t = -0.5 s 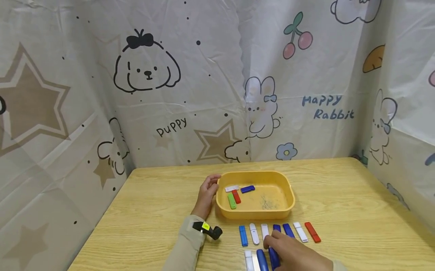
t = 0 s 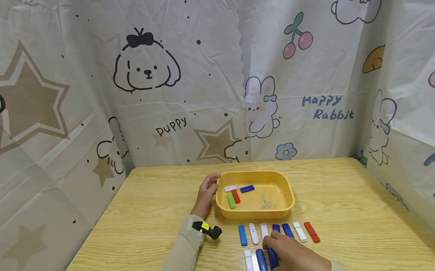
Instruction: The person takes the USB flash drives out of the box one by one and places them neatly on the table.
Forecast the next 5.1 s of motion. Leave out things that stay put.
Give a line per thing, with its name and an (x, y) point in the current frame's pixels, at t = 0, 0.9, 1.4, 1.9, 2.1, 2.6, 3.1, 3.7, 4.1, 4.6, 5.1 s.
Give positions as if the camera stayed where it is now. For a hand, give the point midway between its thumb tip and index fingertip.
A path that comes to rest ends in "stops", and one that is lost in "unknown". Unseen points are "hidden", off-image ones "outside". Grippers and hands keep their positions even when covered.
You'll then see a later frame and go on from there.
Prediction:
right hand: (258, 259) (257, 259) (256, 259) (253, 241) (249, 223) (231, 195) (223, 195) (224, 201) (224, 202) stops

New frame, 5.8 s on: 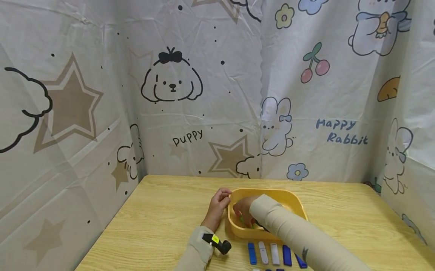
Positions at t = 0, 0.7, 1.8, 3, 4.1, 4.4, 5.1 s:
green USB flash drive: (248, 220) (254, 222) (261, 207) (294, 263) outside stops
right hand: (239, 218) (242, 219) (251, 202) (282, 251) (285, 268) stops

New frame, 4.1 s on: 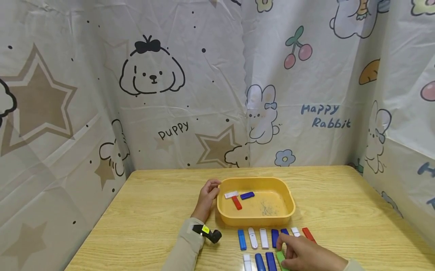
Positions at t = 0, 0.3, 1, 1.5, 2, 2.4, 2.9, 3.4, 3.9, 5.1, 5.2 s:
right hand: (272, 253) (273, 253) (272, 253) (271, 253) (272, 246) (265, 228) (248, 198) (239, 188) (241, 195) (244, 198) (244, 198)

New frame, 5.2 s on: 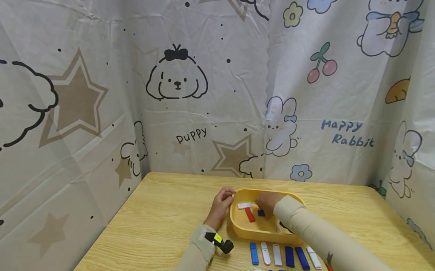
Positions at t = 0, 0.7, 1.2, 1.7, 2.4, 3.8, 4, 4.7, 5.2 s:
dark blue USB flash drive: (262, 213) (269, 208) (286, 208) (300, 237) (316, 269) outside outside outside outside
right hand: (259, 209) (267, 206) (280, 209) (294, 237) (310, 269) outside outside outside outside

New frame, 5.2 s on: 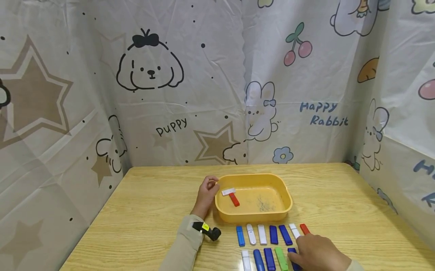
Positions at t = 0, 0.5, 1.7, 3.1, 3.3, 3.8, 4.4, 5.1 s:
red USB flash drive: (234, 199) (234, 199) (234, 199) (234, 203) (235, 204) (235, 201) (239, 203) (250, 195)
right hand: (287, 254) (284, 230) (237, 183) (228, 198) (230, 199) (232, 198) (235, 199) (248, 197)

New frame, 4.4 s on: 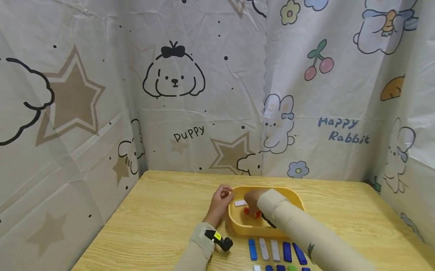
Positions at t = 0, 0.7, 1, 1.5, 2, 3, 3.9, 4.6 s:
red USB flash drive: (252, 213) (265, 206) (284, 209) (311, 237) (323, 262) outside outside outside
right hand: (248, 208) (263, 208) (280, 212) (305, 239) (319, 263) outside outside (317, 270)

